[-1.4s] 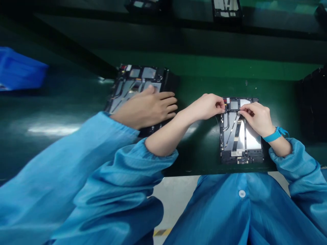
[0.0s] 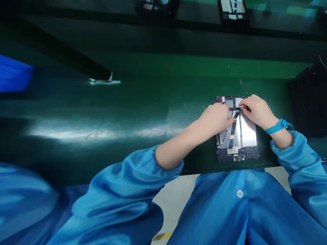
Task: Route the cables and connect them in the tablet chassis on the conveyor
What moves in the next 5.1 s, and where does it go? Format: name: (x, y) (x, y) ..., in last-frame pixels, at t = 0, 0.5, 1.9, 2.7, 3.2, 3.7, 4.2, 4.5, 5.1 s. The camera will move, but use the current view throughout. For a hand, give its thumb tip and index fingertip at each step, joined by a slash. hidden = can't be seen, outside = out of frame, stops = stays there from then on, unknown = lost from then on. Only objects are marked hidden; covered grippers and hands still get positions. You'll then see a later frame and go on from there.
left hand: (228, 114)/(226, 115) (232, 119)/(231, 121) (250, 109)/(250, 110) (245, 105)/(245, 108) (206, 124)/(212, 122) (209, 129)/(210, 118) (220, 139)/(215, 129) (220, 134)/(214, 125) (220, 129)/(214, 123)
right hand: (244, 107)/(239, 109) (248, 112)/(250, 109) (251, 105)/(255, 102) (249, 110)/(251, 104) (238, 112)/(235, 108) (227, 134)/(225, 134) (221, 122)/(219, 126) stops

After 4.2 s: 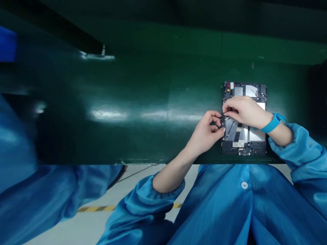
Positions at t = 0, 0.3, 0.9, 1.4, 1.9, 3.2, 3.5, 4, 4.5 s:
left hand: (224, 131)/(220, 118) (224, 125)/(219, 115) (225, 120)/(219, 112) (223, 119)/(218, 110) (222, 113)/(218, 104) (229, 98)/(219, 92) (230, 97)/(220, 92) (226, 123)/(220, 106) (225, 125)/(220, 106)
right hand: (227, 111)/(225, 116) (227, 110)/(224, 115) (226, 111)/(223, 114) (226, 104)/(224, 106) (225, 102)/(223, 103) (233, 95)/(227, 92) stops

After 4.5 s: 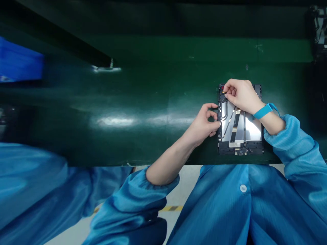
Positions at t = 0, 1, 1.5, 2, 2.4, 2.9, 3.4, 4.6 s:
open black tablet chassis: (240, 119) (193, 108) (116, 100) stops
open black tablet chassis: (319, 31) (319, 31) (308, 21) (301, 10) (244, 79) (239, 121) (243, 123) (243, 128)
left hand: (222, 126)/(217, 108) (176, 105)/(172, 90) (181, 102)/(184, 96) (209, 107)/(212, 100) (201, 103)/(204, 98) (224, 112)/(223, 113) (225, 106)/(227, 109) (210, 121)/(208, 110)
right hand: (229, 95)/(223, 95) (243, 82)/(255, 71) (304, 42)/(306, 43) (311, 22)/(309, 21) (258, 102)/(261, 101) (261, 130)/(270, 140) (241, 87)/(236, 85) (240, 90)/(236, 88)

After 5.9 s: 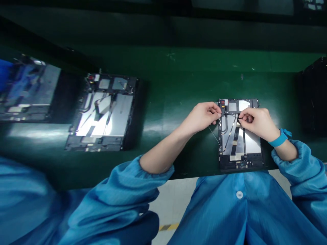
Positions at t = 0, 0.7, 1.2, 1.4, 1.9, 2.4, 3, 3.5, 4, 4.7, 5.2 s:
left hand: (219, 117)/(220, 116) (220, 118)/(220, 115) (218, 112)/(219, 117) (219, 111)/(220, 116) (220, 111)/(219, 116) (233, 124)/(231, 118) (245, 116)/(244, 116) (248, 112)/(247, 114) (251, 109)/(251, 111) (247, 108)/(248, 111) (248, 108)/(248, 112)
right hand: (242, 120)/(238, 121) (241, 120)/(238, 120) (244, 120)/(239, 119) (245, 120)/(240, 119) (247, 121)/(242, 120) (252, 114)/(246, 114) (257, 114)/(259, 111) (257, 115)/(261, 111) (252, 110)/(257, 105) (253, 113)/(255, 109) (254, 113)/(257, 109)

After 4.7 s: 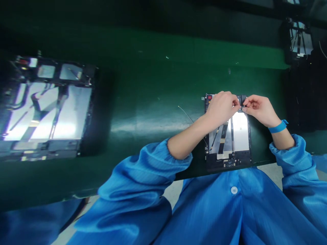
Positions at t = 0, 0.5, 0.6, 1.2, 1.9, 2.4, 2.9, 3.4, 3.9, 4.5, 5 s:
left hand: (236, 105)/(237, 108) (236, 105)/(237, 109) (237, 105)/(237, 109) (191, 134)/(195, 135) (211, 145)/(207, 127) (209, 143)/(204, 129) (208, 132)/(202, 125) (207, 132)/(202, 123) (208, 125)/(200, 119) (207, 116)/(200, 106) (213, 109)/(203, 106)
right hand: (241, 110)/(244, 106) (243, 111)/(246, 106) (243, 110)/(245, 106) (220, 125)/(219, 119) (211, 126)/(210, 131) (211, 124)/(209, 128) (210, 124)/(207, 128) (212, 114)/(209, 118) (211, 113)/(207, 116) (215, 108)/(210, 104) (220, 103)/(214, 100)

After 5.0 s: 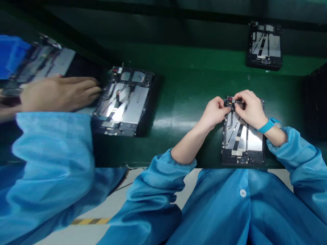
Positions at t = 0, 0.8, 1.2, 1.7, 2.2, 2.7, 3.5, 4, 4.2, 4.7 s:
open black tablet chassis: (244, 131) (207, 120) (138, 111) (133, 111) stops
open black tablet chassis: (265, 45) (265, 45) (250, 44) (234, 51) (239, 129) stops
left hand: (231, 110)/(222, 106) (194, 112)/(191, 98) (136, 103)/(131, 95) (200, 128)/(203, 122) (223, 137)/(225, 136) (218, 136)/(219, 137) (221, 114)/(219, 111) (220, 114)/(216, 111) (219, 112)/(218, 113) (218, 106)/(219, 110)
right hand: (237, 104)/(233, 102) (239, 98)/(246, 85) (259, 58)/(265, 61) (239, 65)/(243, 65) (255, 122)/(259, 117) (231, 92)/(233, 95) (237, 117)/(238, 119) (237, 117)/(237, 120) (240, 116)/(237, 118) (247, 109)/(245, 108)

